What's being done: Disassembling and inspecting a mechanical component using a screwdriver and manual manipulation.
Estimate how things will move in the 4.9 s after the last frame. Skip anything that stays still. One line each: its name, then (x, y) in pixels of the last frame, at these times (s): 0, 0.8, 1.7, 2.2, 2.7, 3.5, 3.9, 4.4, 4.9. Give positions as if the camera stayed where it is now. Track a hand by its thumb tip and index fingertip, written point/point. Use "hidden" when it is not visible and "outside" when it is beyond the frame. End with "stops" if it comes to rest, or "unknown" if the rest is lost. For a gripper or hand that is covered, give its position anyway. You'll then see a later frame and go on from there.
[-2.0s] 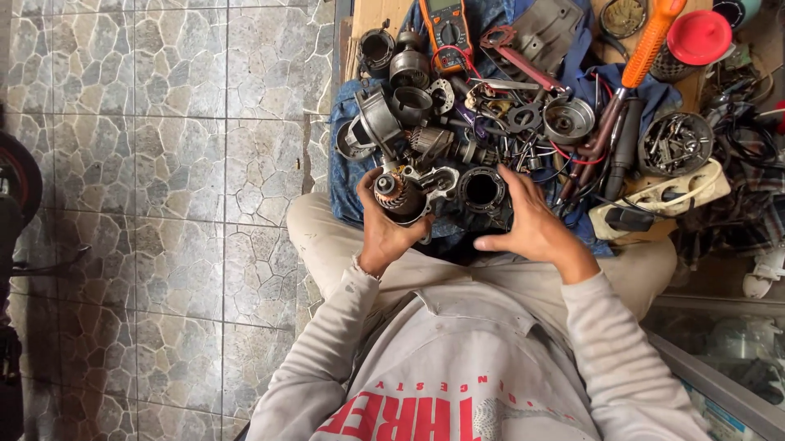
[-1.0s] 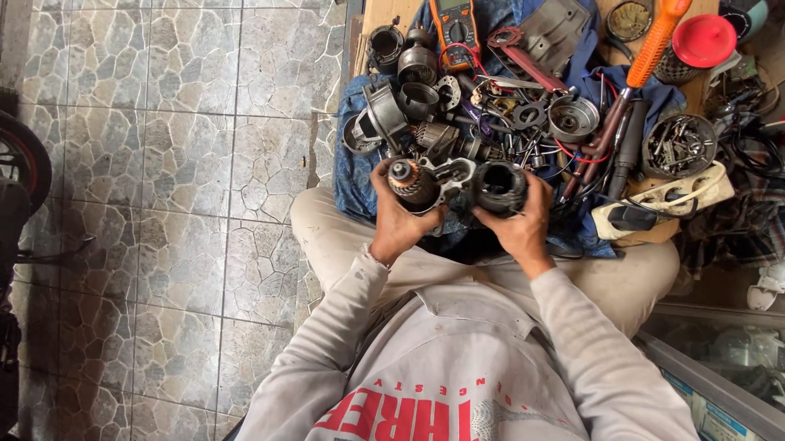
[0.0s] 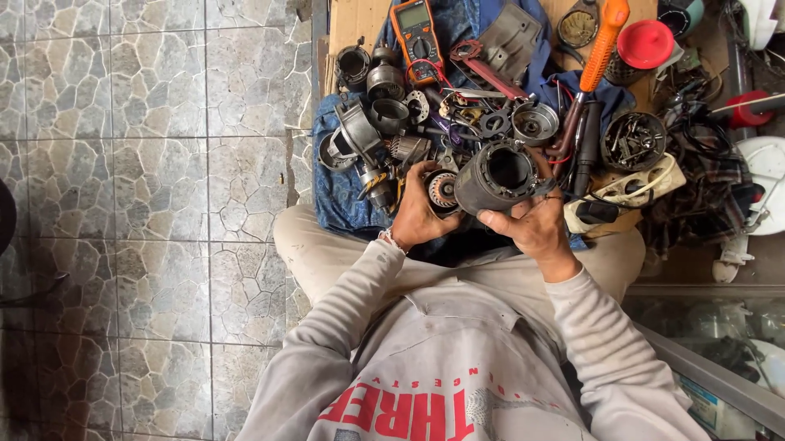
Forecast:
dark cylindrical motor casing: (497, 179) (497, 179) (513, 176) (487, 180) (457, 192) (460, 186) (456, 185) (454, 186) (441, 187)
right hand: (477, 220)/(513, 156) (486, 218)/(517, 152) (537, 183)/(521, 155) (464, 227)/(500, 161) (433, 228)/(463, 157) (439, 220)/(465, 155) (436, 222)/(462, 158) (439, 225)/(457, 158) (474, 216)/(515, 156)

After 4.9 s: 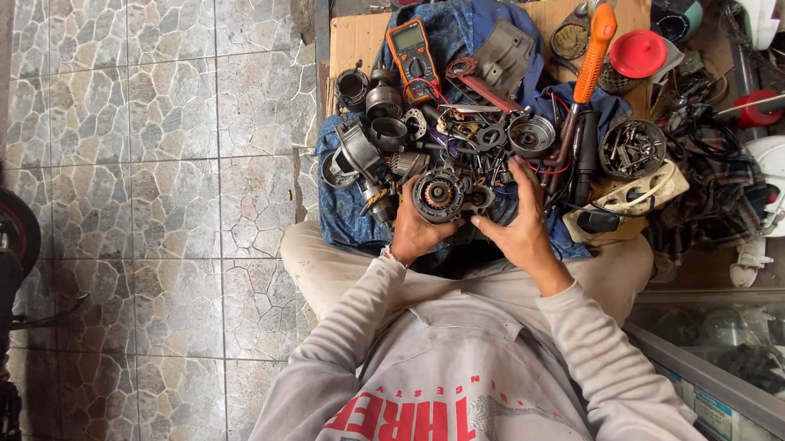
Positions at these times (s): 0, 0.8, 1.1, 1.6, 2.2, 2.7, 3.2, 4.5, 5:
left hand: (466, 222)/(424, 173) (471, 236)/(443, 161) (468, 226)/(445, 165) (464, 224)/(436, 169) (468, 231)/(439, 162) (472, 222)/(444, 163) (467, 220)/(440, 162) (443, 221)/(441, 157) (446, 223)/(437, 158)
right hand: (470, 223)/(507, 162) (469, 224)/(470, 187) (462, 219)/(466, 191) (460, 221)/(465, 195) (455, 227)/(466, 193) (459, 220)/(466, 192) (453, 219)/(470, 195) (452, 227)/(468, 195) (451, 223)/(461, 186)

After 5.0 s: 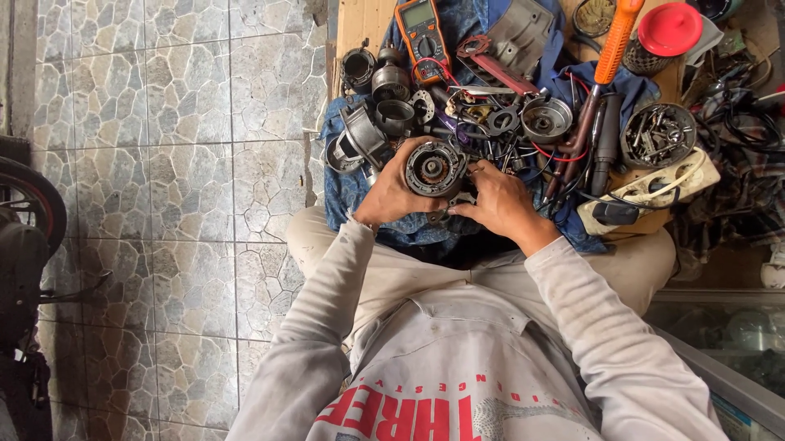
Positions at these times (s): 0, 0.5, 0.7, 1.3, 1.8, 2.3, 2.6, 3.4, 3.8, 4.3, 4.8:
copper-wound armature in aluminium end housing: (435, 170) (437, 170) (439, 169) (443, 182) (443, 180) (443, 180) (446, 166) (443, 170) (444, 161) stops
dark cylindrical motor casing: (434, 169) (436, 168) (438, 167) (441, 182) (441, 180) (440, 179) (443, 167) (442, 171) (442, 163) stops
orange pistol-grip soldering iron: (621, 29) (621, 29) (621, 29) (621, 29) (621, 29) (621, 29) (621, 29) (623, 3) (649, 18) (605, 124) (563, 150)
left hand: (446, 211)/(439, 143) (438, 212)/(445, 142) (442, 210)/(444, 141) (467, 209)/(435, 150) (459, 209)/(443, 146) (467, 206)/(438, 149) (474, 196)/(430, 140) (459, 204)/(435, 144) (459, 197)/(438, 137) stops
right hand: (454, 213)/(466, 174) (455, 213)/(463, 171) (455, 213)/(465, 169) (459, 212)/(464, 172) (456, 211)/(460, 177) (463, 210)/(465, 182) (459, 197)/(468, 181) (594, 39)/(626, 29) (628, 57)/(643, 40) (597, 147)/(598, 137) (559, 168)/(559, 168)

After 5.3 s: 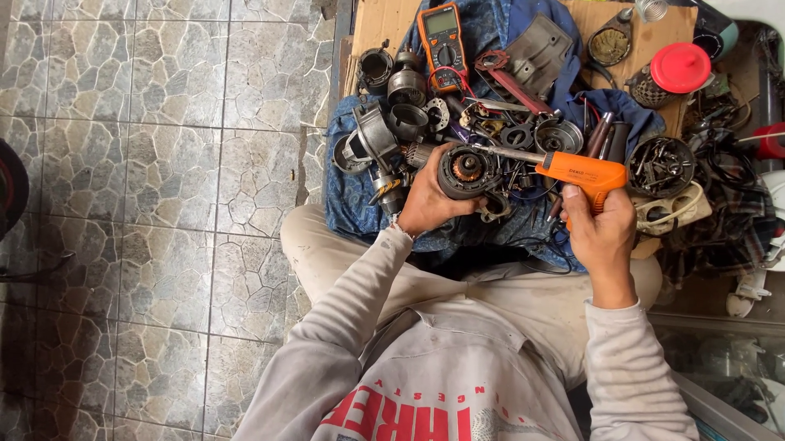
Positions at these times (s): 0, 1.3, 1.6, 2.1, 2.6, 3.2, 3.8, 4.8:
right hand: (571, 187)/(569, 205) (568, 189)/(578, 195) (565, 193)/(579, 190) stops

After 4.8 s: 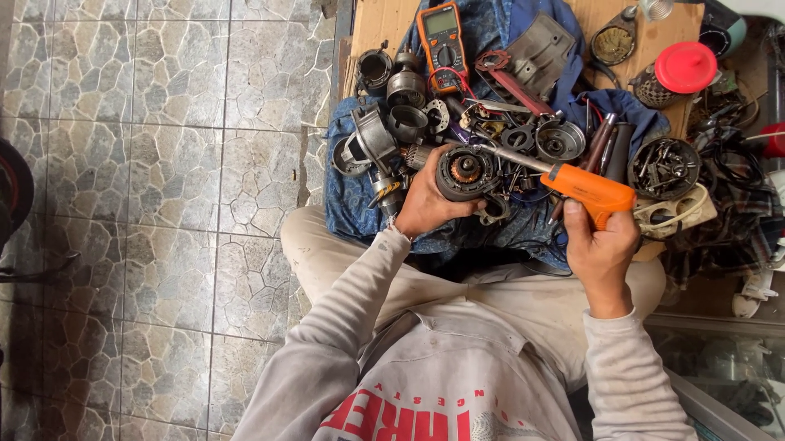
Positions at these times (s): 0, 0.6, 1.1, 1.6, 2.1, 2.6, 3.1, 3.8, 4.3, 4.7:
orange pistol-grip soldering iron: (590, 190) (578, 186) (578, 185) (586, 183) (579, 187) (589, 183) (576, 187) (580, 188) (601, 171) (708, 78)
right hand: (563, 197)/(580, 188) (557, 200)/(577, 188) (558, 199)/(575, 189) (565, 194)/(580, 187) (558, 198)/(574, 195) (563, 194)/(582, 185) (553, 202)/(573, 192) (558, 201)/(576, 190) (582, 185)/(602, 168) (683, 103)/(701, 92)

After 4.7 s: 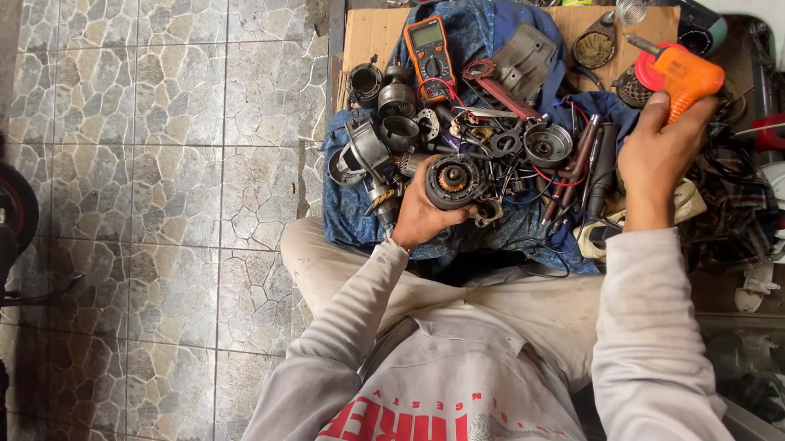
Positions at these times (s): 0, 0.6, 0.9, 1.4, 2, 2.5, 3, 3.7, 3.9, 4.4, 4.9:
copper-wound armature in aluminium end housing: (454, 180) (444, 199) (441, 200) (441, 199) (442, 197) (445, 196) (447, 201) stops
dark cylindrical motor casing: (453, 183) (443, 200) (440, 200) (440, 199) (441, 198) (444, 198) (446, 201) stops
orange pistol-grip soldering iron: (686, 76) (669, 36) (653, 31) (631, 35) (632, 36) (628, 55) stops
left hand: (470, 214)/(446, 157) (462, 227)/(436, 172) (462, 227)/(433, 172) (462, 227)/(433, 173) (462, 226)/(433, 171) (470, 227)/(435, 169) (468, 232)/(443, 170) (467, 234)/(438, 176) stops
right hand: (663, 101)/(680, 90) (645, 60)/(665, 46) (635, 48)/(654, 41) (613, 59)/(629, 49) (614, 58)/(665, 34) (494, 214)/(508, 166) (480, 233)/(482, 189) (506, 158)/(496, 144) (499, 138)/(492, 124) (478, 233)/(476, 189) (534, 166)/(536, 141)

